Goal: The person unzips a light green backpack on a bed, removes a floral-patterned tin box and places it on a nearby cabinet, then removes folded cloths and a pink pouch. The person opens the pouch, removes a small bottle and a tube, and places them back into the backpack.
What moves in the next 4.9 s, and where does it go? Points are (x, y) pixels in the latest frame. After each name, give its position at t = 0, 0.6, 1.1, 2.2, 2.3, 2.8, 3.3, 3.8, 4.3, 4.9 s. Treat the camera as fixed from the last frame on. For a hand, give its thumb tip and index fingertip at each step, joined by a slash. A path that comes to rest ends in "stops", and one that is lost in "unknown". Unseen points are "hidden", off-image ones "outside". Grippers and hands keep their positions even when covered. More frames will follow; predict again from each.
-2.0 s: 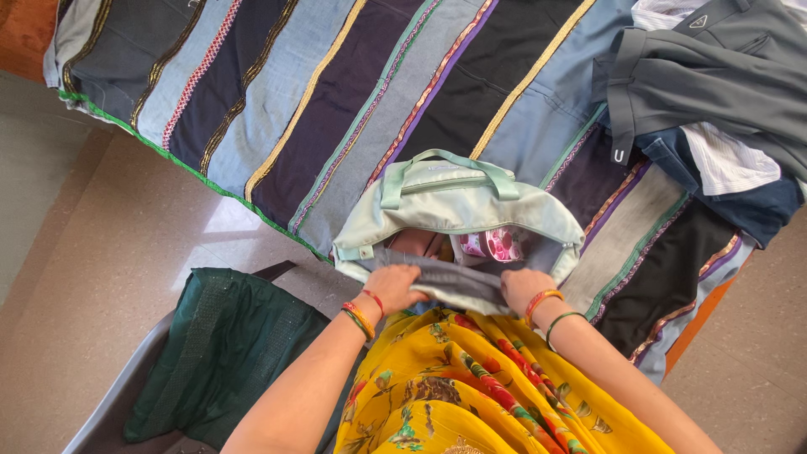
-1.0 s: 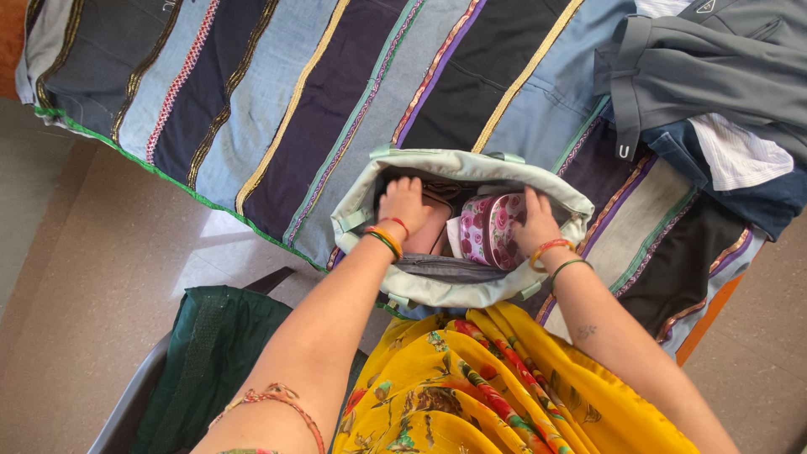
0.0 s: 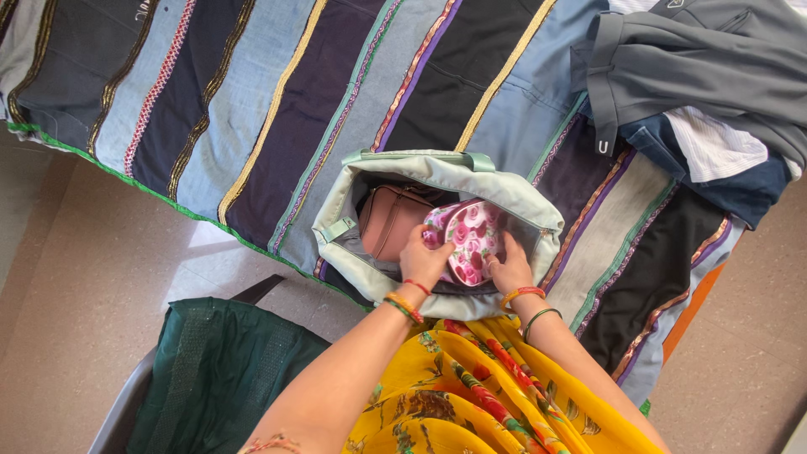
pink floral box: (464, 240) (436, 248) (434, 247) outside outside outside outside outside outside outside
left hand: (453, 243)/(429, 228) (377, 260)/(372, 244) (349, 244)/(364, 221) (555, 449)/(566, 382) outside/(619, 424) outside outside outside outside outside
right hand: (488, 255)/(506, 230) (493, 234)/(481, 229) (502, 256)/(495, 234) outside outside outside outside outside outside outside

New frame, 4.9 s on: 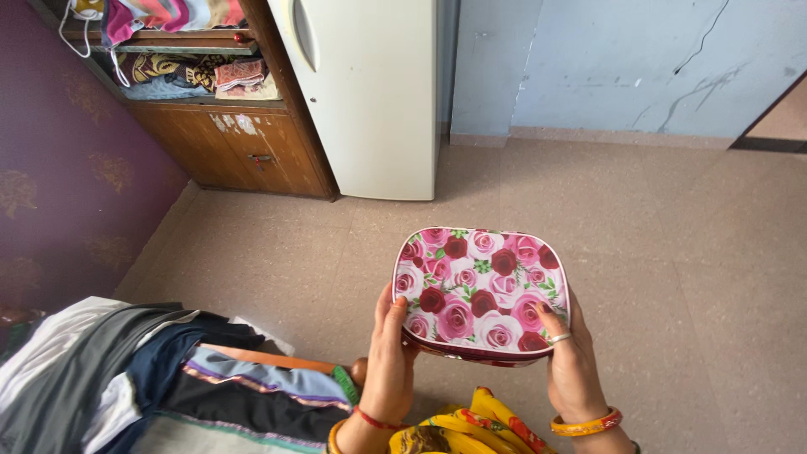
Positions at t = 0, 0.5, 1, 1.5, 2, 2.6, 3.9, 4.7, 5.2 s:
pink floral box: (480, 294) (543, 201) (552, 99) outside outside outside outside outside outside
left hand: (396, 303)/(401, 281) (470, 216)/(466, 204) (486, 109)/(475, 116) (495, 2)/(480, 23) outside outside outside outside outside
right hand: (545, 308)/(544, 276) (603, 205)/(595, 183) (608, 98)/(602, 85) outside outside outside outside outside outside

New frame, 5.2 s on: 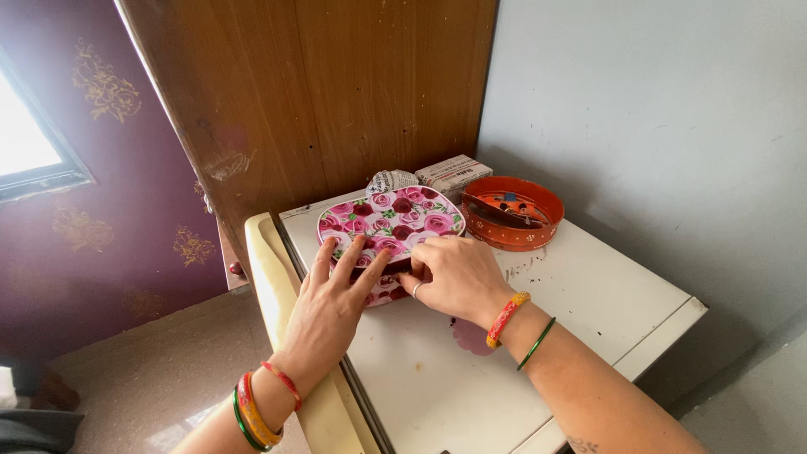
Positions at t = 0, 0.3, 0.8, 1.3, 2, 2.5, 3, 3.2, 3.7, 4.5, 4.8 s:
pink floral box: (391, 235) (395, 214) (399, 211) (394, 218) (394, 218) (394, 218) hidden hidden hidden hidden hidden
left hand: (360, 296)/(384, 248) (359, 266)/(388, 222) (383, 288)/(378, 217) (400, 307)/(364, 233) (372, 289)/(325, 225) outside/(222, 420) outside unknown
right hand: (405, 280)/(423, 273) (415, 281)/(422, 253) (421, 259)/(427, 244) (410, 271)/(412, 194) (387, 282)/(384, 200) (334, 410)/(314, 313) outside outside unknown

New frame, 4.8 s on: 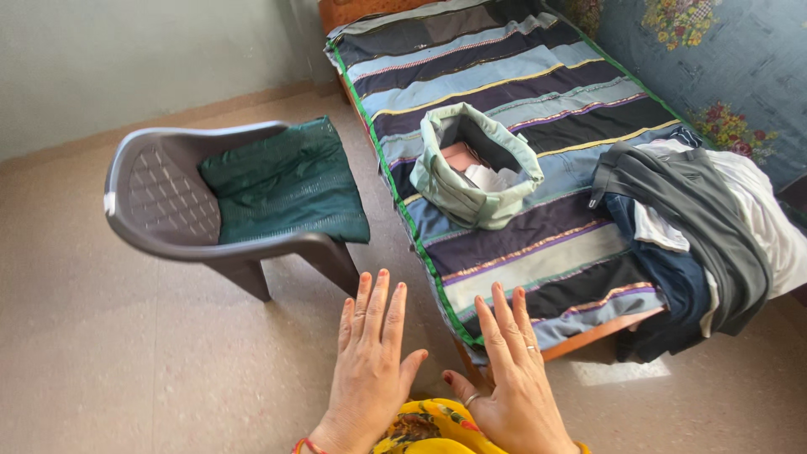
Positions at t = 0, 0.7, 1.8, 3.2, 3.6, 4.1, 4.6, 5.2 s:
folded white cloth: (487, 179) (487, 179) (487, 179) (487, 220) (494, 218) (508, 184) (542, 181) (529, 165)
orange and cream cloth: hidden (506, 166) (506, 166) (506, 166) (507, 173) (505, 115) (497, 110) (493, 108)
left hand: (423, 353)/(398, 285) (401, 187)/(393, 137) (463, 166)/(473, 149) (490, 198)/(494, 197) (499, 192)/(498, 193) (495, 116)/(500, 131) (494, 106)/(497, 110) (496, 88)/(512, 106)
right hand: (448, 378)/(481, 298) (406, 190)/(425, 137) (476, 140)/(505, 128) (489, 212)/(489, 216) (497, 206)/(496, 210) (506, 162)/(507, 167) (538, 157)/(539, 159) (518, 135)/(523, 136)

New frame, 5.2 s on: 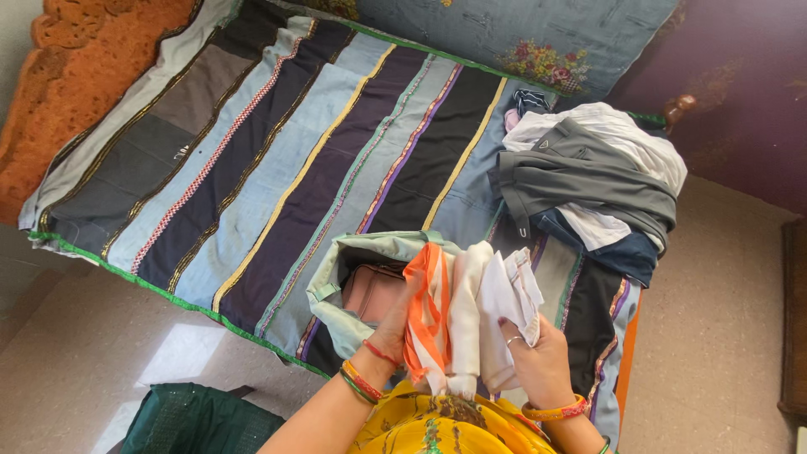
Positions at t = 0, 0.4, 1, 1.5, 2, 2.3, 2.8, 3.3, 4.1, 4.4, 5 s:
folded white cloth: (509, 309) (566, 295) (468, 311) (488, 337) (530, 369) (558, 329) (566, 292) stops
orange and cream cloth: (444, 315) (419, 301) (440, 323) (463, 343) (528, 375) (561, 332) (547, 275) stops
left hand: (418, 277)/(454, 279) (399, 280)/(408, 263) (419, 278)/(451, 272) (462, 308)/(483, 304) (523, 359)/(528, 337) (551, 321)/(551, 300) (533, 341)/(522, 329) (458, 358)/(450, 353) (379, 322)/(373, 323) (385, 313)/(366, 300) (374, 300)/(368, 301)
right hand: (504, 326)/(504, 314) (563, 307)/(564, 294) (500, 321)/(513, 293) (519, 355)/(519, 330) (573, 392)/(591, 374) (608, 347)/(628, 332) (577, 346)/(600, 334) (488, 364)/(492, 343) (423, 385)/(421, 365) (421, 370)/(424, 350) (411, 336)/(412, 323)

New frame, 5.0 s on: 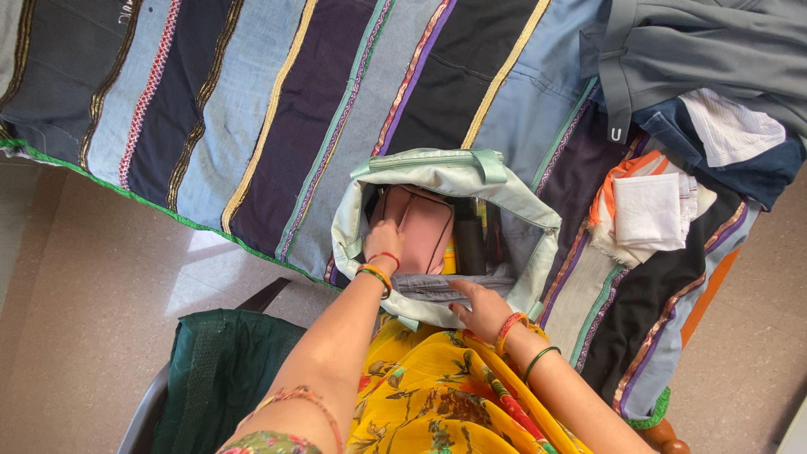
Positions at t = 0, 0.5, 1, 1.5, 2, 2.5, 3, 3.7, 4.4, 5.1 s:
pink zip pouch: (414, 230) (459, 261) (524, 307) (674, 384) outside outside outside outside outside outside
left hand: (399, 231)/(392, 231) (475, 304)/(475, 298) (540, 390)/(553, 375) (593, 389)/(621, 372) outside/(651, 430) outside outside outside outside outside
right hand: (453, 306)/(452, 283) (488, 258)/(479, 264) (559, 311)/(548, 305) (698, 397)/(692, 346) outside/(753, 403) outside outside outside outside outside

